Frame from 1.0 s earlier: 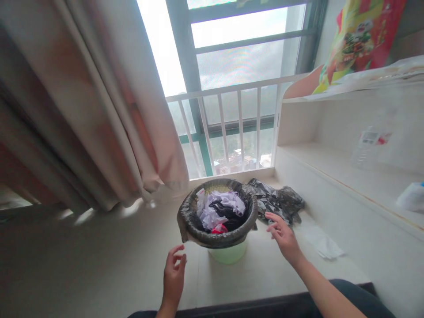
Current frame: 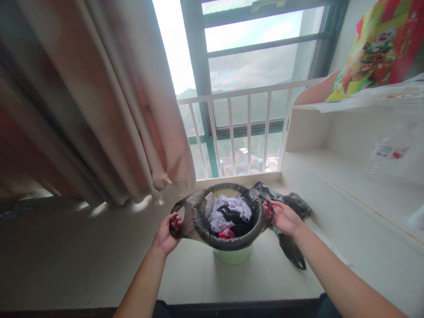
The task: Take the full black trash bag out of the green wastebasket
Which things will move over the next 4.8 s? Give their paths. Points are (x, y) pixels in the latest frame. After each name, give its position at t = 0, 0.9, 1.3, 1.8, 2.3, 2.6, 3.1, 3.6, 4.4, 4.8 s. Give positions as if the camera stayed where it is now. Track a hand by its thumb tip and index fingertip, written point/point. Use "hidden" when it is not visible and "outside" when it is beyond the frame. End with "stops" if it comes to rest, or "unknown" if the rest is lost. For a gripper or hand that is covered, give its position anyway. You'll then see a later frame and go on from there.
full black trash bag: (227, 216) (227, 217) (230, 219) (237, 217) (237, 218) (233, 215) (218, 201) (212, 187) (204, 152) (208, 170)
left hand: (178, 215)/(175, 216) (170, 191)/(177, 189) (180, 185)/(187, 183) (187, 176)/(193, 175) (181, 176)/(186, 174) (179, 171)/(183, 168) (179, 149)/(184, 150) (175, 125)/(180, 127) (82, 4)/(106, 27) outside
right hand: (268, 203)/(267, 200) (272, 182)/(267, 179) (278, 191)/(276, 188) (280, 182)/(278, 179) (279, 164)/(275, 162) (271, 147)/(266, 146) (244, 136)/(242, 136) (232, 115)/(230, 117) (281, 2)/(266, 12) outside

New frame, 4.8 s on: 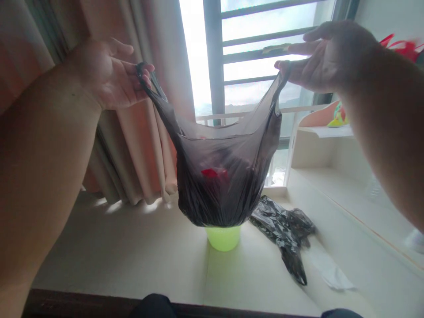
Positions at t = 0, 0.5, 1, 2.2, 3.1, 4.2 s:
full black trash bag: (222, 177) (225, 241) (231, 263) (226, 218) (241, 252) (243, 250)
left hand: (131, 54)/(151, 65) (121, 105)/(144, 114) (165, 166)/(175, 166) (192, 168)/(196, 169) (204, 189)/(210, 191) (209, 192)/(213, 195)
right hand: (304, 45)/(291, 44) (309, 96)/(300, 95) (279, 149)/(271, 149) (254, 158)/(252, 158) (274, 178)/(271, 178) (272, 187)/(267, 186)

